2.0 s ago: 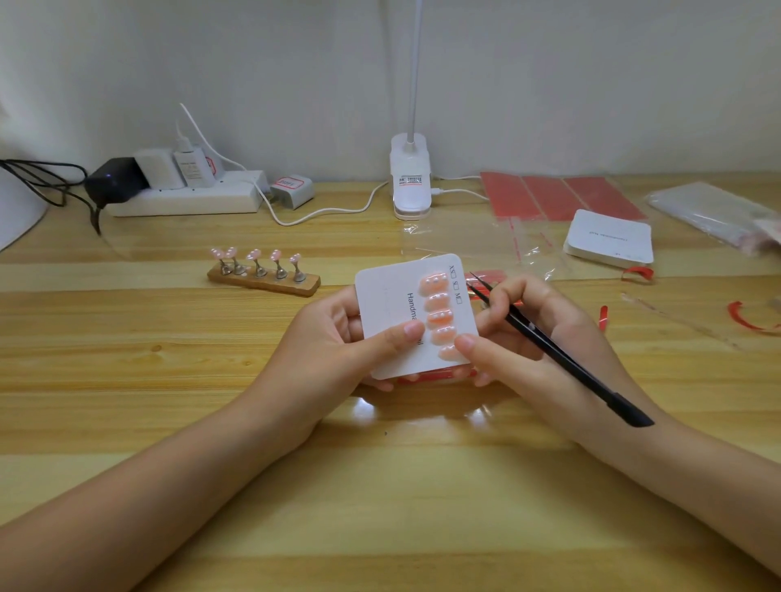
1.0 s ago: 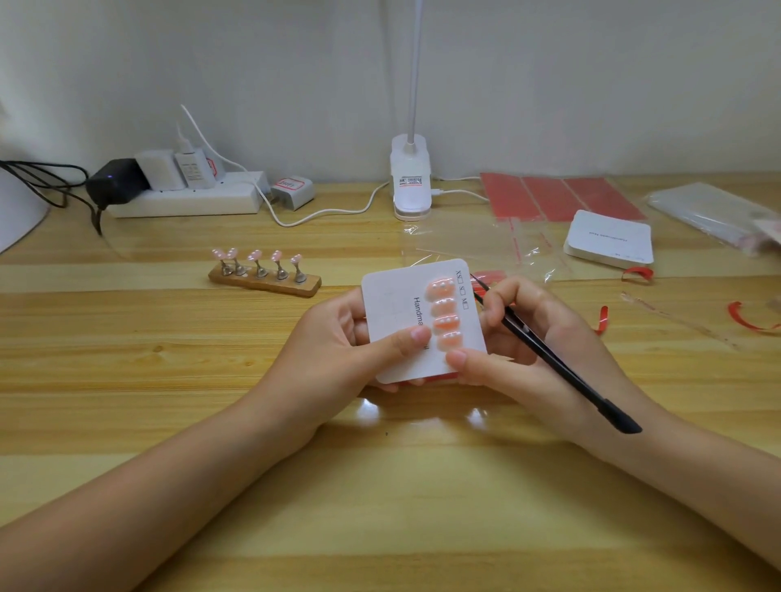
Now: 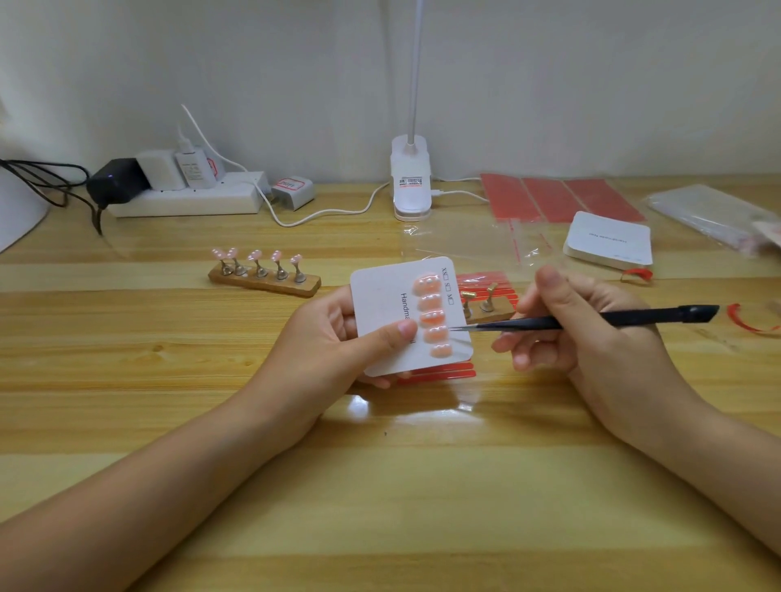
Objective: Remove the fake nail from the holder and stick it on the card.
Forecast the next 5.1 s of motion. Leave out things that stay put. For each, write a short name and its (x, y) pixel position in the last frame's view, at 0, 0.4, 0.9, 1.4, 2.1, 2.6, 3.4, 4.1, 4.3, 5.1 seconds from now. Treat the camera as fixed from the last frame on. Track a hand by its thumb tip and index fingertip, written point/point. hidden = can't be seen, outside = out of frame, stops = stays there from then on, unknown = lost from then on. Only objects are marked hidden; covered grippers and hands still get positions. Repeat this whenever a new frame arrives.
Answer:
white card with pink fake nails: (411, 316) (416, 321) (413, 321) (414, 318) (413, 318) (412, 318) (408, 312) (421, 322) (428, 327) (471, 362)
black tweezers: (583, 321) (579, 324) (595, 335) (566, 324) (565, 324) (568, 327) (587, 369) (570, 348) (569, 348) (597, 334)
left hand: (413, 332)/(415, 304) (420, 337)/(421, 308) (419, 337)/(418, 308) (417, 337)/(419, 309) (416, 335)/(418, 308) (415, 336)/(419, 306) (408, 329)/(414, 304) (427, 343)/(428, 308) (433, 348)/(436, 307) (401, 320)/(382, 379)
right hand: (549, 274)/(518, 318) (538, 281)/(516, 316) (508, 281)/(509, 318) (524, 278)/(510, 309) (523, 279)/(510, 310) (525, 283)/(510, 313) (497, 302)/(494, 334) (453, 338)/(496, 315) (451, 352)/(493, 319) (503, 307)/(527, 295)

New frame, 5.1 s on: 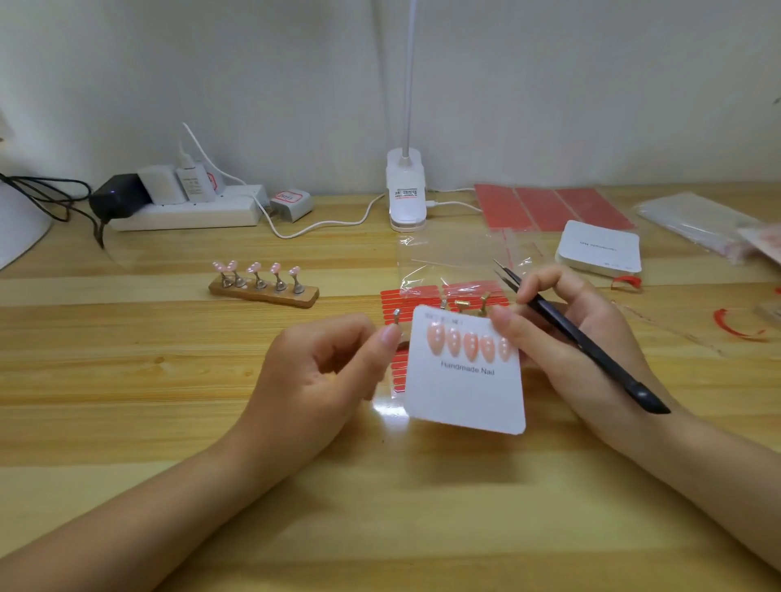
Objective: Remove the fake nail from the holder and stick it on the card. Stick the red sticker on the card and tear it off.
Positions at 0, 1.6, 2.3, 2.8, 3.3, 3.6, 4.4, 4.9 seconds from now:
white card with pink fake nails: (465, 370) (448, 397) stops
black tweezers: (583, 342) outside (744, 258) (579, 347) (569, 362) (560, 371) (668, 328) (594, 407)
wooden holder with empty metal pegs: (447, 316) (699, 258) (701, 273) (702, 290) stops
red adhesive strip: hidden hidden hidden (490, 331) (490, 331) (487, 332) (541, 272) (475, 331)
left hand: (395, 331)/(378, 388) (433, 404)/(432, 403) (452, 358)/(453, 326) (433, 353)/(452, 327) (428, 352)/(452, 326) (427, 351)/(451, 326) (442, 336)/(437, 331) (457, 320)/(457, 330)
right hand: (493, 316)/(517, 304) (725, 293)/(772, 261) (691, 192)/(584, 244) (481, 349)/(494, 330) (483, 347)/(489, 347) (490, 348)/(498, 349) (577, 265)/(609, 270) (508, 337)/(520, 341)

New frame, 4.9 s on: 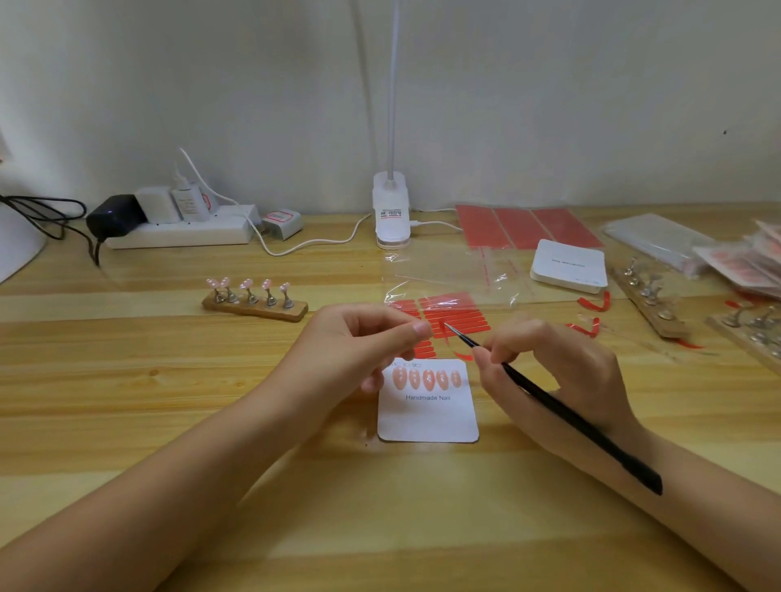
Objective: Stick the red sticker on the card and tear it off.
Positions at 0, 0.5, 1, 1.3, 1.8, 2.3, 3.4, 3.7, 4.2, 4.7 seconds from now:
white card with pink fake nails: (427, 399) (427, 399) (426, 399) (423, 361) (429, 364) stops
black tweezers: (553, 406) (536, 427) (518, 419) (502, 386) (532, 356) (533, 352) (502, 362) (496, 368) (485, 377) (480, 420)
red adhesive strip: (448, 341) (452, 348) (408, 304) (417, 313) (433, 326) (434, 346) (431, 375) stops
left hand: (432, 330)/(434, 340) (437, 333)/(432, 350) (383, 294)/(389, 307) (394, 303)/(397, 317) (409, 314)/(407, 332) (404, 334)/(397, 353) (400, 368)/(391, 384) (402, 371)/(395, 385) (410, 376)/(397, 385) (413, 373)/(423, 369)
right hand: (479, 346)/(488, 349) (462, 363)/(473, 374) (436, 427)/(458, 388) (430, 382)/(447, 353) (457, 343)/(494, 335) (463, 345)/(487, 333) (457, 370)/(470, 351) (451, 373)/(468, 355) (453, 378)/(465, 364) (447, 393)/(446, 385)

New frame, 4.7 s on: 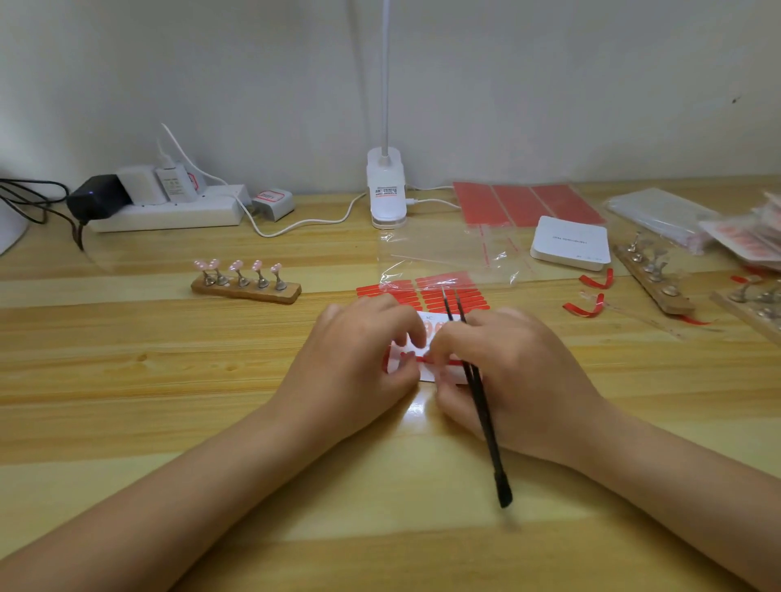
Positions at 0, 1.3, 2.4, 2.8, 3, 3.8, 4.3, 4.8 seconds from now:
white card with pink fake nails: (430, 347) (440, 330) (428, 305) (436, 302) (434, 303) (429, 302) (426, 304) (432, 308)
black tweezers: (480, 400) (526, 324) (537, 359) (538, 361) (539, 362) (541, 365) (569, 361) (532, 374)
red adhesive strip: (430, 360) (440, 348) (429, 322) stops
left hand: (410, 354)/(420, 350) (413, 375)/(397, 372) (409, 337)/(427, 343) (414, 335)/(436, 337) (414, 337)/(431, 347) (404, 336)/(418, 338) (398, 332)/(411, 332) (407, 336)/(423, 337)
right hand: (446, 373)/(444, 365) (470, 321)/(497, 307) (437, 347)/(444, 325) unknown

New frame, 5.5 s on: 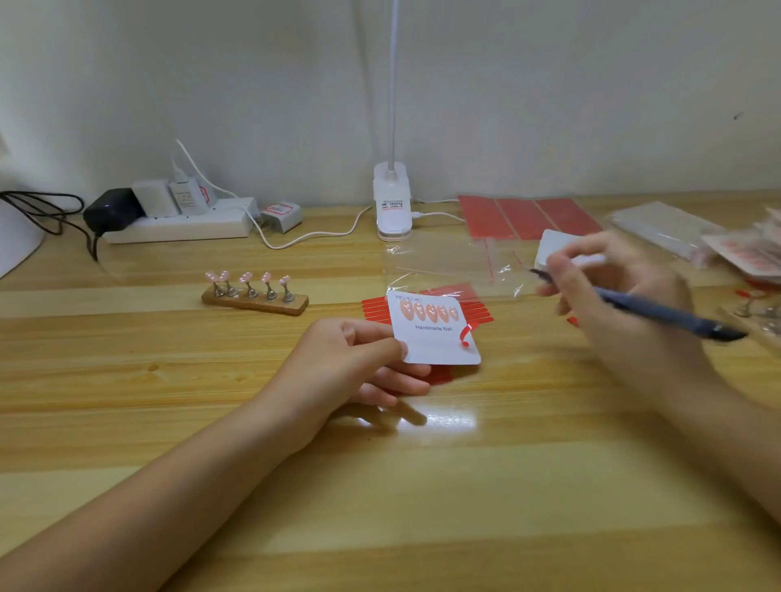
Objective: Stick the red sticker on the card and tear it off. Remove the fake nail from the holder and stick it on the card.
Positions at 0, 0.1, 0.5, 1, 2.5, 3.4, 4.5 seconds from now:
white card with pink fake nails: (433, 328) (433, 328) (437, 326) (432, 332) (422, 367) (419, 373) (419, 373)
black tweezers: (637, 305) (607, 330) (538, 355) (645, 283) (532, 394) (562, 354) (561, 353)
wooden holder with pink fake nails: (255, 298) (255, 298) (255, 298) (255, 298) (260, 285) (422, 318) (426, 318)
red adhesive strip: (465, 334) (464, 334) (473, 335) (590, 261) (550, 312) stops
left hand: (410, 350)/(424, 341) (408, 350)/(426, 343) (409, 351)/(428, 344) (411, 347)/(427, 333) (250, 291)/(240, 247) (409, 324)/(392, 290) (384, 313)/(389, 311)
right hand: (553, 243)/(549, 258) (521, 271)/(505, 294) (467, 329)/(487, 317) (581, 262)/(596, 250) (456, 396)/(469, 358) (494, 323)/(506, 317) (495, 318)/(494, 319)

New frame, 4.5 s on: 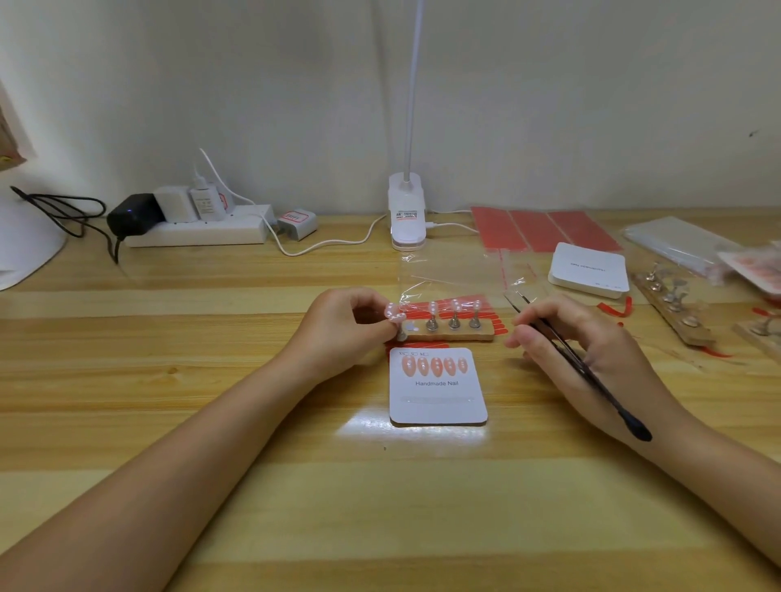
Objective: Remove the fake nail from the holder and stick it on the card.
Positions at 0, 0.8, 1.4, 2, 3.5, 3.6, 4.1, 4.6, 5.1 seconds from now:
black tweezers: (580, 367) (421, 326) (439, 329) (451, 311) (586, 345) (584, 347) (579, 346) (587, 331) (584, 336)
left hand: (399, 322)/(405, 321) (400, 324)/(402, 321) (394, 322)/(398, 327) (401, 322)/(401, 318) (476, 313)/(481, 266) (481, 317)/(489, 271) (482, 318)/(489, 284) (480, 317)/(486, 288) (478, 317)/(483, 290)
right hand: (513, 331)/(511, 332) (378, 315)/(395, 301) (382, 327)/(399, 311) (395, 314)/(411, 295) (504, 322)/(510, 317) (499, 321)/(506, 318) (499, 316)/(500, 317) (525, 295)/(513, 313) (506, 297)/(513, 310)

